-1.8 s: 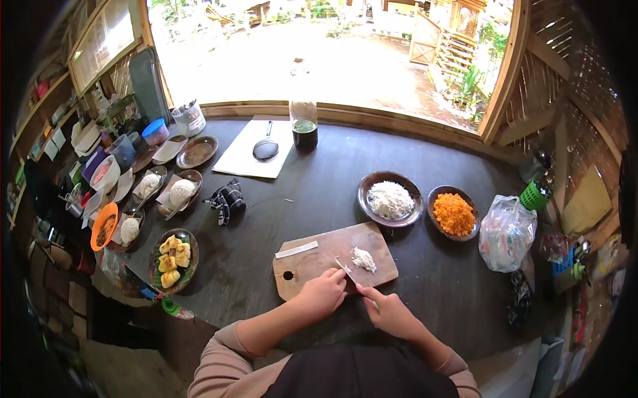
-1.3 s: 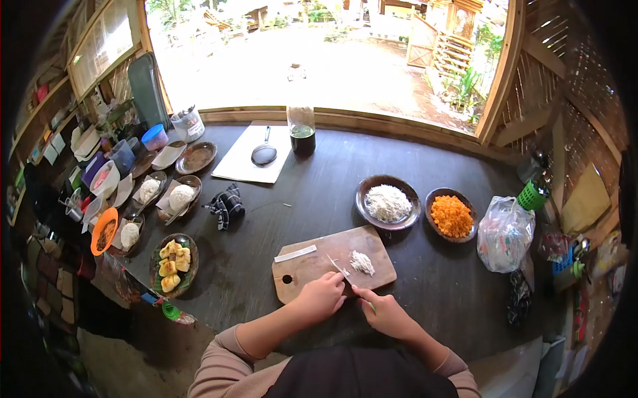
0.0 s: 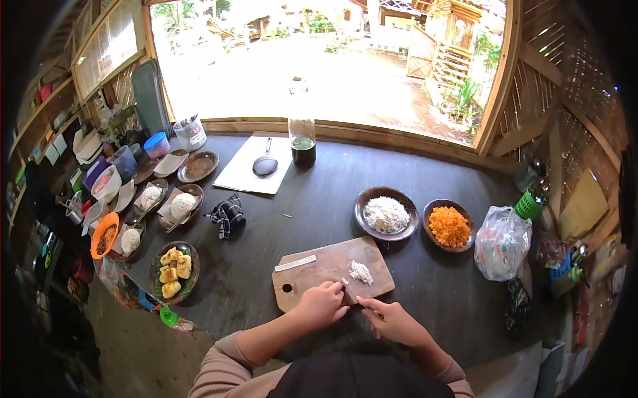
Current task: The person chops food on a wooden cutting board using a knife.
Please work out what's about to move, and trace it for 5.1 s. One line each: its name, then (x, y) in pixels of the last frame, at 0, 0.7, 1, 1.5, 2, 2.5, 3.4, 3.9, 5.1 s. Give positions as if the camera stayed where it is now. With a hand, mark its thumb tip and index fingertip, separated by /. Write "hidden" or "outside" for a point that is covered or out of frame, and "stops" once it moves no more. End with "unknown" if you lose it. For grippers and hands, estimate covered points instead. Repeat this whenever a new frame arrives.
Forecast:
left hand: (347, 307)/(337, 295) (348, 308)/(338, 296) (347, 306)/(337, 296) (346, 306)/(336, 296) (347, 307)/(338, 296) (346, 304)/(337, 295) (344, 294)/(343, 288) (343, 291)/(341, 283) (340, 289)/(337, 281)

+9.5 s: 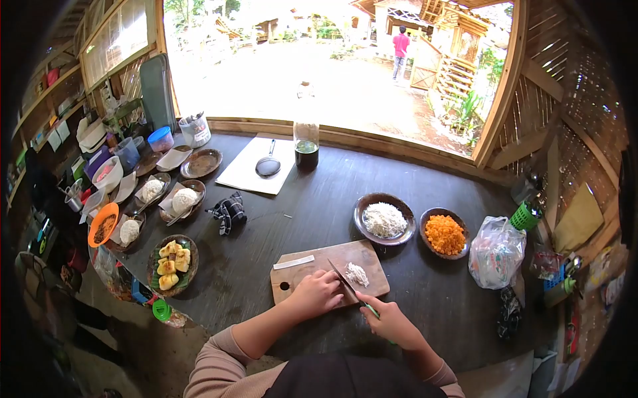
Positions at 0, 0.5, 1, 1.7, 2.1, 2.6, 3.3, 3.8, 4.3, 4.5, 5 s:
left hand: (341, 295)/(337, 284) (341, 295)/(336, 285) (334, 292)/(333, 284) (331, 290)/(338, 283) (332, 292)/(338, 284) (332, 294)/(336, 286) (335, 300)/(332, 296) stops

